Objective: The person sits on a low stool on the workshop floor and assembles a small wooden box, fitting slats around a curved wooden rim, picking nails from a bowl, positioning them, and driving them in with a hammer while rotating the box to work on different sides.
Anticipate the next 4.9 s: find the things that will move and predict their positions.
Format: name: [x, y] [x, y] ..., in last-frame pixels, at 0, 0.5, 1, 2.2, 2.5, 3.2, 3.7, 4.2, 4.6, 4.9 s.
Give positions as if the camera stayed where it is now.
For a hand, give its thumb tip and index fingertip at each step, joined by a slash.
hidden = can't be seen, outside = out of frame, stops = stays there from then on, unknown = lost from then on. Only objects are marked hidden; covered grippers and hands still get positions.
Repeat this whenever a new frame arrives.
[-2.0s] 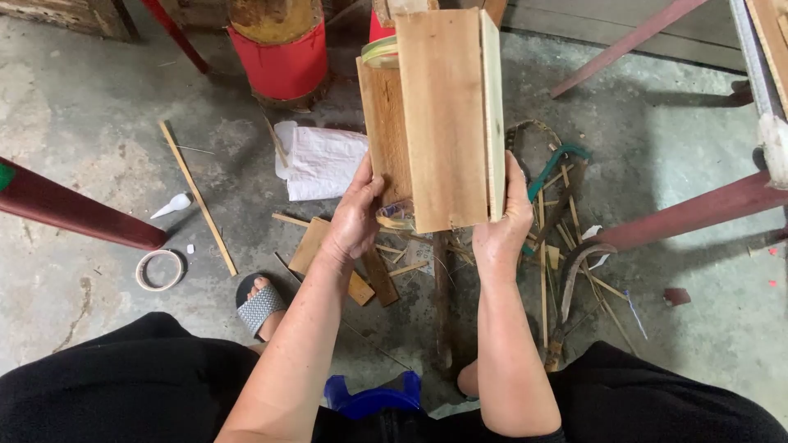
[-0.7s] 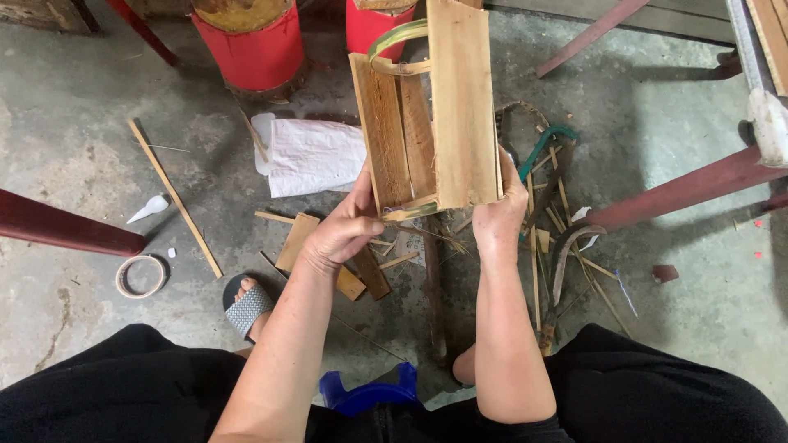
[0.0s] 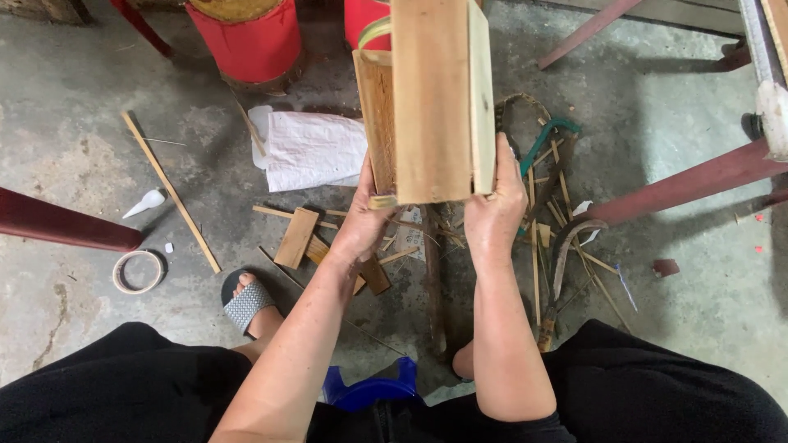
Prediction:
wooden slat box with curved rims: [425, 105] [412, 101] [403, 105] [382, 106] [391, 112] [405, 116] [402, 112] [411, 115] [405, 113] [402, 113]
left hand: [409, 206]/[373, 145] [396, 208]/[387, 177] [394, 205]/[386, 191] [380, 201]/[369, 180] [390, 197]/[386, 181] [388, 196]/[384, 185] [381, 194]/[379, 188] [389, 198]/[382, 174] [385, 194]/[386, 176] [390, 191]/[386, 167]
right hand: [474, 173]/[500, 135] [465, 177]/[494, 134] [453, 179]/[481, 139] [404, 198]/[421, 169] [396, 194]/[402, 181] [395, 195]/[400, 185] [397, 192]/[397, 188] [402, 189]/[404, 182] stops

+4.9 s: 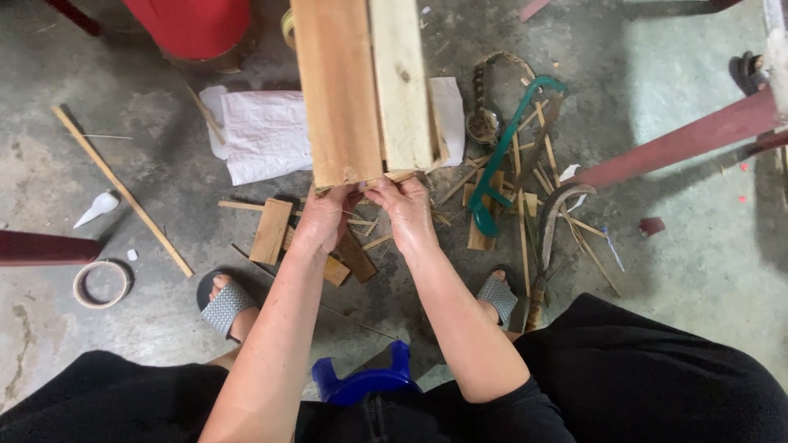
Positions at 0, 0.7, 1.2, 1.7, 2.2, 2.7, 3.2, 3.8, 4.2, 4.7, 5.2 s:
wooden slat box with curved rims: [367, 89] [346, 102] [254, 93] [236, 88] [247, 78] [257, 72] [261, 74] [264, 76] stops
curved notched bamboo strip: [495, 54] [495, 54] [495, 54] [495, 54] [492, 60] [532, 77] [565, 58] [579, 102] stops
left hand: [362, 180]/[355, 153] [350, 185]/[344, 176] [293, 172]/[280, 177] [274, 160]/[263, 168] [285, 150]/[279, 156] [293, 146]/[287, 152] [296, 147]/[290, 154] stops
right hand: [375, 176]/[376, 169] [366, 185]/[368, 176] [451, 178]/[453, 171] [491, 143]/[501, 131] [482, 139]/[487, 130] [542, 107]/[541, 102] [542, 92]/[544, 96] [485, 133]/[489, 128] [472, 138]/[484, 136] [487, 136]/[495, 134] [486, 131]/[491, 131]

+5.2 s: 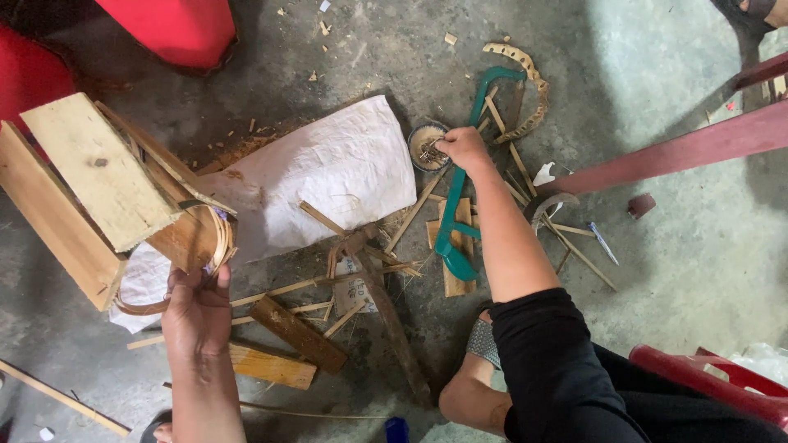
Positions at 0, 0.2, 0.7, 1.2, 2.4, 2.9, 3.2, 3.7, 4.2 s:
wooden slat box with curved rims: [108, 201] [112, 199] [113, 201] [115, 203] [199, 135] [222, 127] [216, 131] [212, 140] [215, 142]
small nail: hidden hidden hidden [423, 169] [276, 224] hidden hidden hidden hidden
left hand: [198, 272]/[188, 289] [201, 271]/[191, 287] [202, 270]/[193, 286] [203, 270]/[193, 284] [238, 221]/[217, 198] [248, 210]/[217, 187] [247, 217]/[205, 199] [240, 238]/[237, 241] [242, 237]/[239, 242]
right hand: [435, 144]/[442, 139] [440, 133]/[440, 130] [434, 155]/[435, 159] [432, 172]/[427, 169] [289, 242]/[277, 238] [265, 222]/[258, 222] [268, 225]/[262, 226] [273, 228]/[268, 230] [272, 215]/[280, 221]

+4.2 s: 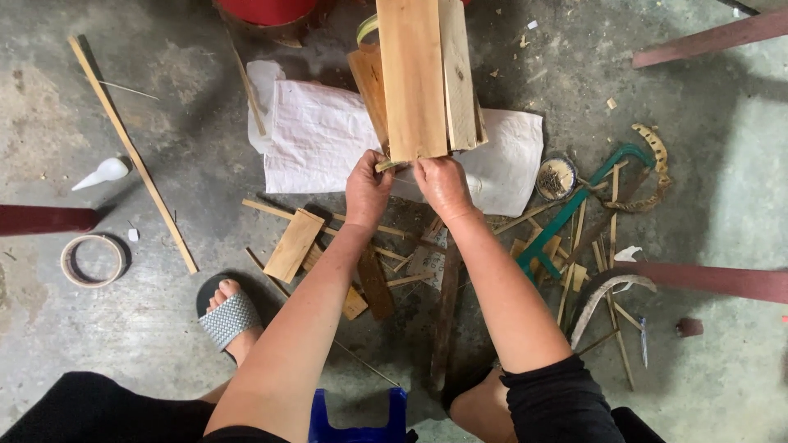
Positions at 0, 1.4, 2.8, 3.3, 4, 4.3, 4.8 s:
wooden slat box with curved rims: [419, 81] [417, 98] [438, 102] [435, 104] [424, 104] stops
left hand: [391, 167]/[388, 169] [397, 165]/[394, 164] [391, 174]/[391, 130] [387, 167]/[390, 163] [383, 173]/[382, 170] stops

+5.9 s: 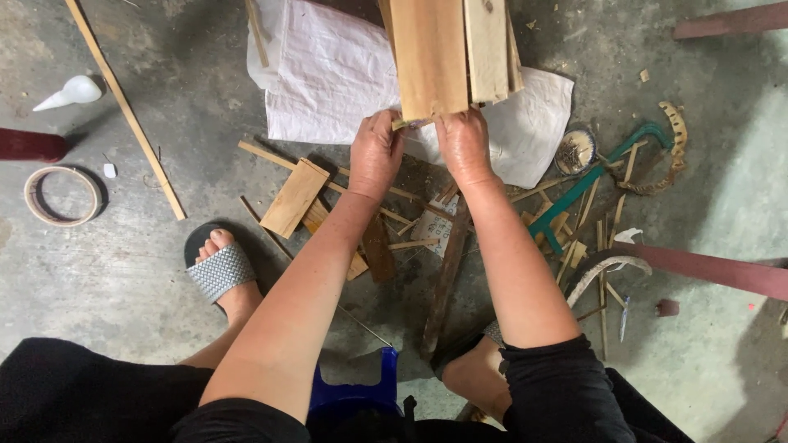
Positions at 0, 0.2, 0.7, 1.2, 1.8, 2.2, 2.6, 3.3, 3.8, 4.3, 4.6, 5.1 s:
claw hammer with wooden handle: [449, 266] [449, 266] [449, 266] [449, 266] [449, 266] [449, 266] [449, 266] [449, 266] [449, 266] [449, 266] [448, 264] [480, 227]
left hand: [402, 129]/[400, 126] [405, 128]/[401, 121] [407, 118]/[401, 117] [400, 123]/[386, 119] [431, 145]/[421, 144] [425, 130]/[426, 118] [425, 125]/[424, 114] [429, 126]/[427, 121] [430, 116]/[428, 116] [430, 114]/[422, 119] [431, 113]/[419, 120] [427, 120]/[419, 120]
right hand: [433, 117]/[437, 123] [431, 118]/[432, 118] [436, 111]/[435, 112] [436, 114]/[435, 113] [435, 117]/[432, 107] [442, 117]/[440, 112] [436, 113]/[435, 112] [434, 119]/[432, 119] [470, 126]/[462, 113] [465, 204]/[479, 197] [441, 225]/[469, 214] [464, 215]/[493, 209]

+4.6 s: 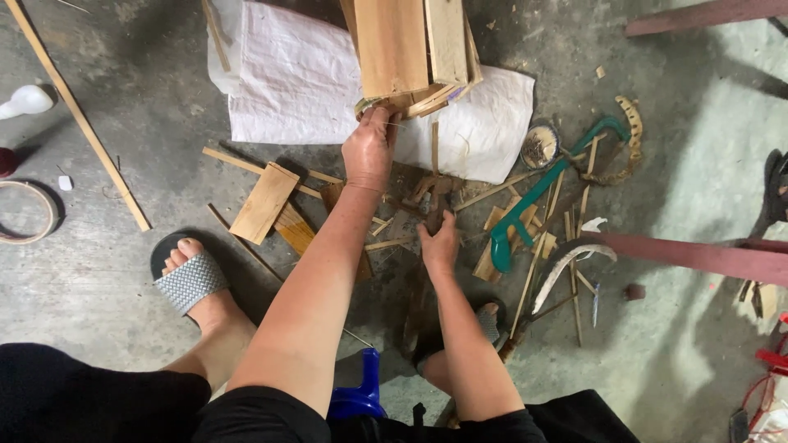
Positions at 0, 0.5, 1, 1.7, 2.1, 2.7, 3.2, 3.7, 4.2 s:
claw hammer with wooden handle: [426, 263] [455, 225] [429, 182] [429, 176] [430, 175] [428, 175] [422, 176] [425, 182] [417, 179]
left hand: [400, 115]/[389, 122] [397, 122]/[389, 122] [398, 126]/[390, 125] [396, 125]/[390, 125] [396, 126]/[392, 123] [378, 127]/[384, 126] stops
right hand: [417, 225]/[444, 213] [438, 214]/[467, 207] [417, 165]/[436, 141] [412, 162]/[427, 147] [410, 161]/[429, 151] [409, 162]/[425, 143] [404, 165]/[422, 151] [411, 171]/[429, 155] [400, 168]/[426, 145]

